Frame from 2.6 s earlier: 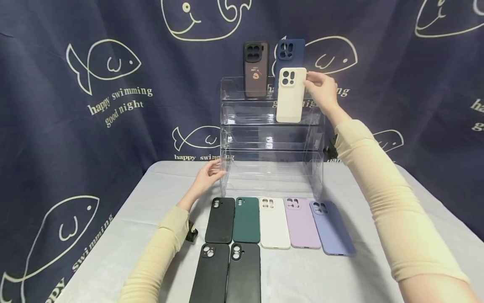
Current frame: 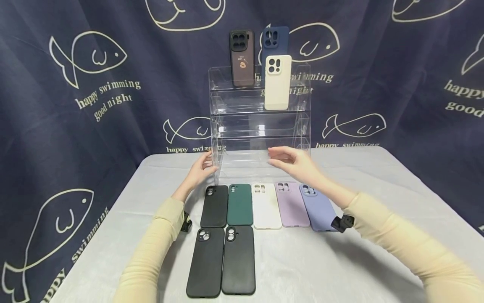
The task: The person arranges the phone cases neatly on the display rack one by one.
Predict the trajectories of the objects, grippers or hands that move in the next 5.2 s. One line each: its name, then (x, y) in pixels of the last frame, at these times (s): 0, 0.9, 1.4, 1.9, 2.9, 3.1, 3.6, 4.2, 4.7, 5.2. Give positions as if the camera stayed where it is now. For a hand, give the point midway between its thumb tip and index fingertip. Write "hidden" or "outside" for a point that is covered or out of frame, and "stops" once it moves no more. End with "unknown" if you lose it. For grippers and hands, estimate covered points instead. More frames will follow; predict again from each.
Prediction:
black phone case with vertical camera cutout: (239, 258) (239, 258) (239, 258) (240, 263) (241, 261) (243, 250) (248, 237) (253, 205) (258, 172) (260, 142)
right hand: (273, 157) (247, 207) (245, 228) (248, 235) (257, 240) (258, 229) (259, 211) (266, 182) (273, 147) (275, 119)

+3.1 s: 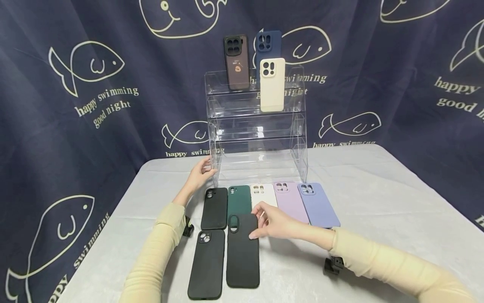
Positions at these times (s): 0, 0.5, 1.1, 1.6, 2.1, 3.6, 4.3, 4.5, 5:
black phone case with vertical camera cutout: (243, 250) (247, 236) (251, 205) (255, 172) (256, 143) (245, 87) (241, 87) stops
right hand: (256, 229) (257, 211) (263, 181) (268, 148) (270, 120) (260, 64) (253, 65) (252, 67) (258, 69)

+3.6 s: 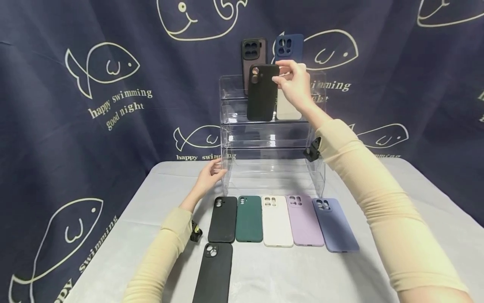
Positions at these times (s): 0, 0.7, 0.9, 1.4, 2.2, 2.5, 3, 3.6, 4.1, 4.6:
right hand: (279, 69) (271, 69) (270, 71) (276, 73) (303, 90) (313, 102) (325, 130) (332, 154) (329, 168) (329, 169)

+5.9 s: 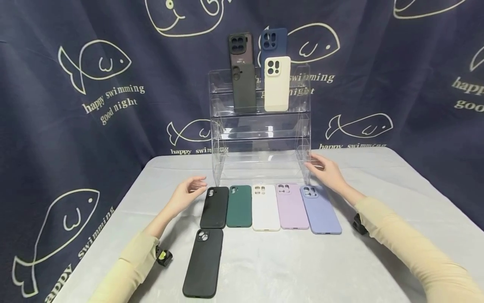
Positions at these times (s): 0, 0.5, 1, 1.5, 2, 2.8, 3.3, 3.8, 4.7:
black phone case with diagonal camera holes: (203, 263) (203, 263) (203, 263) (203, 263) (204, 262) (218, 240) (222, 236) (230, 221) (249, 173)
left hand: (210, 183) (204, 209) (205, 232) (206, 237) (209, 234) (218, 211) (222, 204) (227, 193) (245, 149)

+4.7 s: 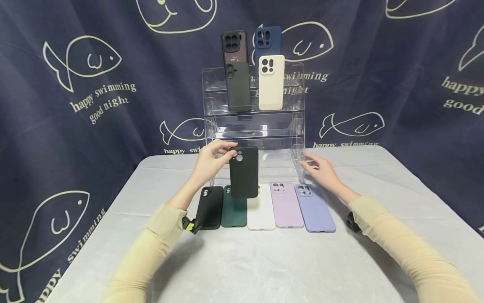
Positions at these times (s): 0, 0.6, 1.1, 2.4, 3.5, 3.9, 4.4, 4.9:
black phone case with diagonal camera holes: (244, 173) (252, 141) (255, 116) (271, 109) stops
left hand: (240, 149) (246, 116) (249, 90) (266, 88) (241, 108) (229, 122) (215, 146) (205, 160)

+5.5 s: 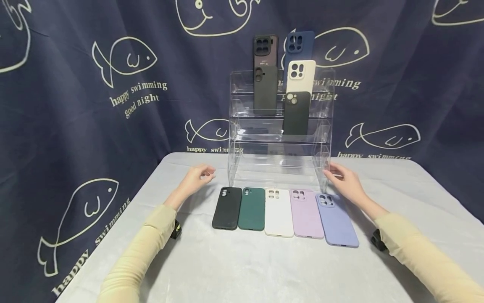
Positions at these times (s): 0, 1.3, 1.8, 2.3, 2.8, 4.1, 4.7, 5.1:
black phone case: (227, 208) (226, 212) (227, 207) (227, 202) (226, 195) (242, 152) (249, 128) (254, 115)
left hand: (218, 174) (227, 194) (227, 188) (227, 182) (227, 173) (237, 131) (245, 105) (247, 94)

